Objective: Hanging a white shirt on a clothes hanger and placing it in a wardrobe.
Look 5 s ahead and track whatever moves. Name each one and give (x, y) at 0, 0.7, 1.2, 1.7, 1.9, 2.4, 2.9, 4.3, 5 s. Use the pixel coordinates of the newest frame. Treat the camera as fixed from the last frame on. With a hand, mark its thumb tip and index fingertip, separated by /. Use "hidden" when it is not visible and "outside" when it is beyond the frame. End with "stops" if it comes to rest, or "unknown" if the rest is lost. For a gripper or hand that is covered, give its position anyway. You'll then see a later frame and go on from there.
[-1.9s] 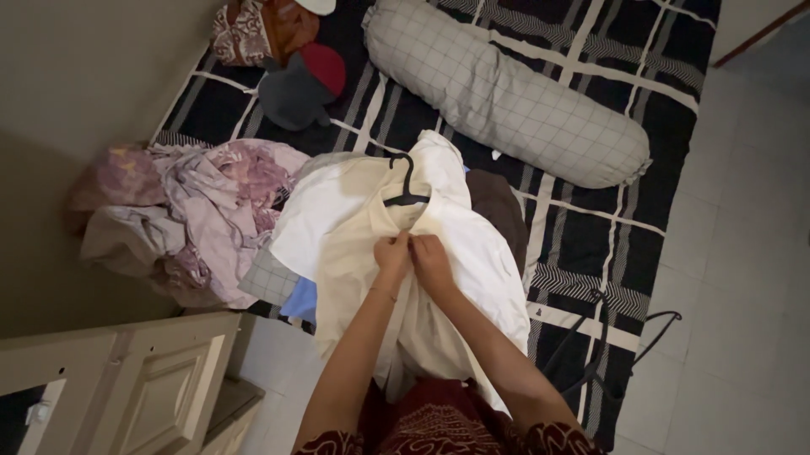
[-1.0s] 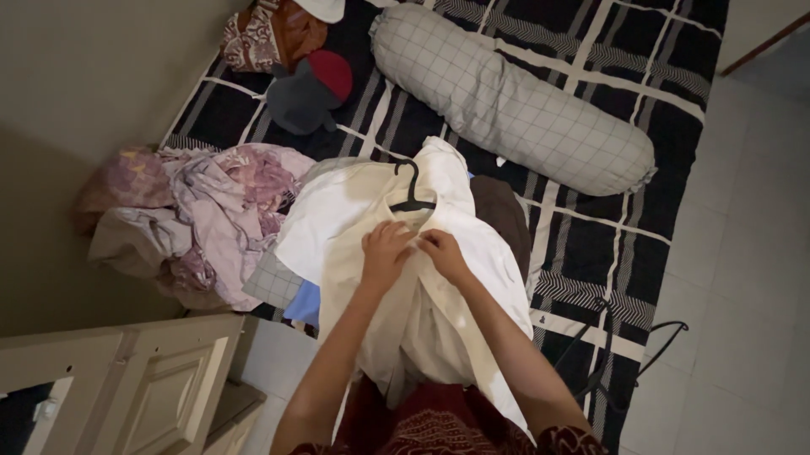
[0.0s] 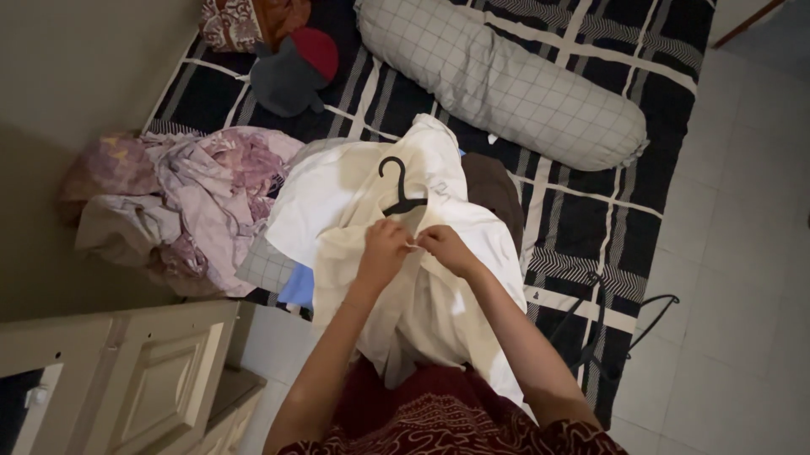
white collared shirt: (418, 297) (428, 286) (430, 287) (429, 294) stops
right hand: (419, 240)/(416, 245) (423, 245)/(424, 245) (426, 245)/(427, 244) (426, 247)/(429, 245) (428, 247)/(431, 245) (428, 244)/(431, 242) (426, 248)/(430, 246) (420, 256)/(427, 249) (423, 248)/(425, 245)

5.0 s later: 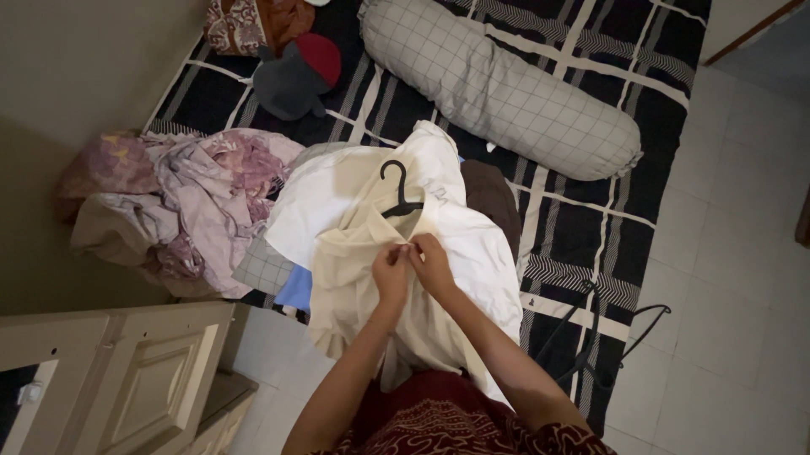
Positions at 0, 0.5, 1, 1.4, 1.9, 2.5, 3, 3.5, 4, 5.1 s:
white collared shirt: (415, 296) (414, 297) (414, 292) (414, 292) (419, 291) (420, 286) (422, 288) (419, 289) (416, 298) (520, 333)
black plastic hanger: (402, 207) (402, 207) (402, 207) (402, 207) (402, 207) (402, 207) (402, 207) (402, 207) (404, 214) (649, 350)
left hand: (403, 247)/(404, 247) (404, 245)/(399, 242) (405, 244)/(391, 239) (405, 245)/(392, 240) (411, 242)/(399, 243) (412, 243)/(413, 244) (417, 242)/(415, 248) (415, 243)/(408, 248) (382, 230)/(368, 229) (463, 314)/(446, 281)
right hand: (410, 246)/(412, 243) (406, 248)/(408, 244) (418, 242)/(412, 243) (412, 243)/(415, 242) (418, 242)/(417, 241) (418, 240)/(417, 241) (423, 245)/(419, 250) (422, 246)/(419, 247) (443, 219)/(445, 217) (617, 306)/(625, 297)

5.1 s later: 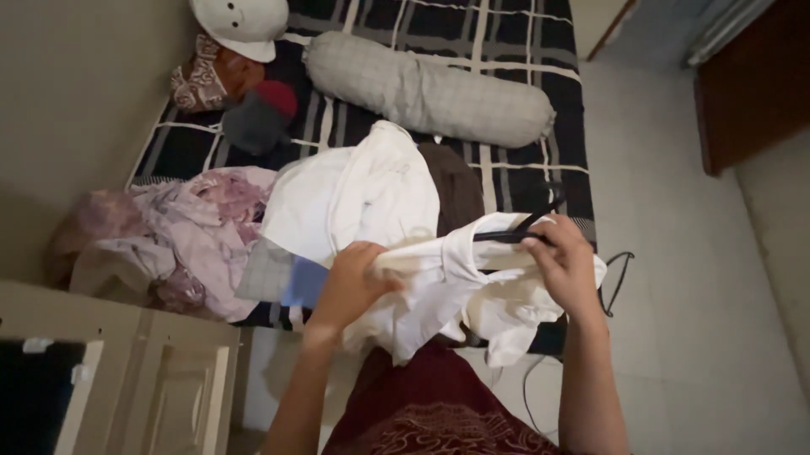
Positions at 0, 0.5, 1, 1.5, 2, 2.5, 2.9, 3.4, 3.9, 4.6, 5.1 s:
white collared shirt: (456, 284) (487, 301) (426, 320) (370, 424) outside outside outside outside outside outside outside
black plastic hanger: (509, 235) (507, 260) (403, 265) (357, 343) (308, 408) outside outside outside outside outside outside
left hand: (405, 278)/(389, 258) (415, 277)/(399, 279) (304, 326)/(287, 335) (268, 412)/(252, 427) outside outside outside outside outside outside outside
right hand: (525, 243)/(528, 234) (552, 288)/(556, 250) (525, 289)/(523, 271) (417, 341)/(397, 292) (322, 404)/(327, 386) outside outside outside outside outside outside

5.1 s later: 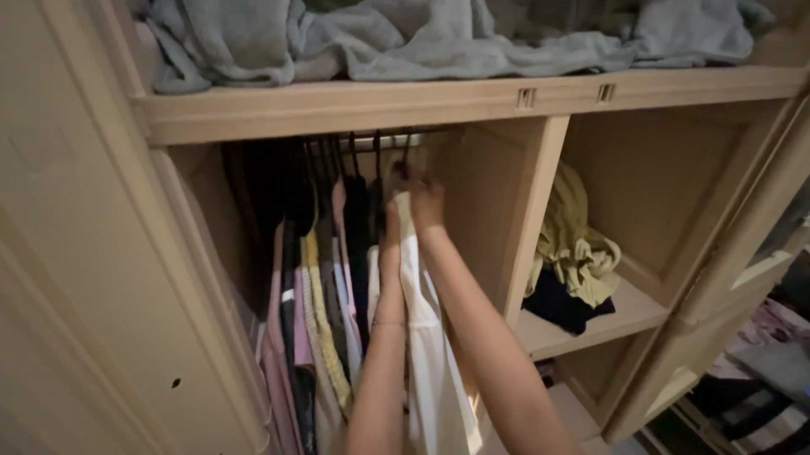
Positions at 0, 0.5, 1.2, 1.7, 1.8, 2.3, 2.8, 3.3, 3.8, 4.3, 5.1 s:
white collared shirt: (428, 341) (419, 353) (418, 401) (416, 428) (418, 435) hidden hidden hidden hidden hidden hidden
black plastic hanger: (404, 171) (402, 201) hidden hidden hidden hidden hidden hidden hidden hidden hidden
left hand: (390, 218)/(412, 221) (385, 266)/(402, 265) outside outside outside outside outside outside outside outside outside
right hand: (411, 185)/(407, 179) (423, 227)/(417, 221) (403, 397)/(394, 404) outside outside outside outside outside outside outside outside

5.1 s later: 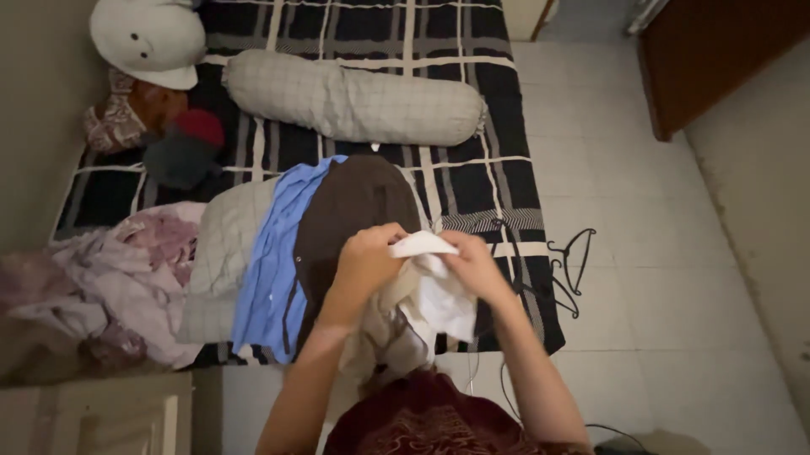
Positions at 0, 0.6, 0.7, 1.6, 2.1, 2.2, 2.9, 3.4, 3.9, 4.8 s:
white collared shirt: (411, 303) (405, 282) (399, 284) (406, 278) (401, 260) (399, 249) (425, 254) (441, 272) (458, 268) (425, 287)
black plastic hanger: (513, 259) hidden hidden (499, 265) (495, 280) (499, 282) (534, 227) (486, 224) (550, 236) (457, 261)
left hand: (408, 245)/(403, 239) (343, 234)/(347, 227) (331, 234)/(326, 234) (365, 242)/(363, 249) (383, 252)/(394, 257) (385, 246)/(397, 249) (421, 228)/(426, 233) (448, 243)/(446, 223) (421, 240)/(421, 233) (416, 238)/(415, 235)
right hand: (440, 252)/(429, 242) (487, 241)/(495, 240) (487, 241)/(487, 239) (500, 296)/(498, 301) (473, 327)/(489, 336) (482, 332)/(491, 337) (530, 242)/(533, 238) (472, 248)/(473, 240) (538, 246)/(542, 242) (456, 271)/(449, 238)

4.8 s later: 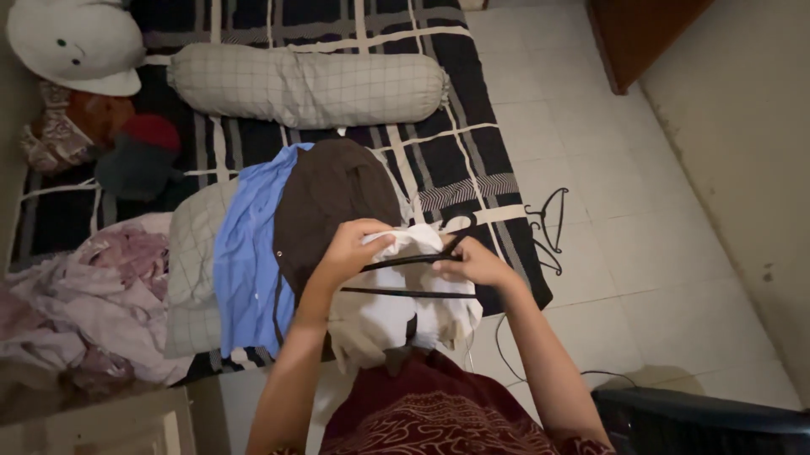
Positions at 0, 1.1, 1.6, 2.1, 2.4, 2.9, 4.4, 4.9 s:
white collared shirt: (405, 297) (421, 300) (394, 305) (417, 284) (412, 281) (412, 300) (412, 305) (411, 309)
black plastic hanger: (437, 259) (476, 244) (412, 248) (406, 248) (406, 227) (422, 252) (427, 263) (423, 271)
left hand: (393, 239)/(393, 235) (414, 251)/(400, 231) (367, 253)/(348, 259) (370, 255)/(350, 262) (366, 241)/(354, 249) (383, 258)/(380, 254) (422, 271)/(401, 271) (419, 279)/(406, 255)
right hand: (438, 268)/(428, 235) (468, 246)/(475, 249) (490, 262)/(478, 237) (506, 230)/(512, 228) (493, 240)/(497, 233) (436, 233)/(432, 218) (461, 219)/(445, 231) (437, 258)/(433, 262)

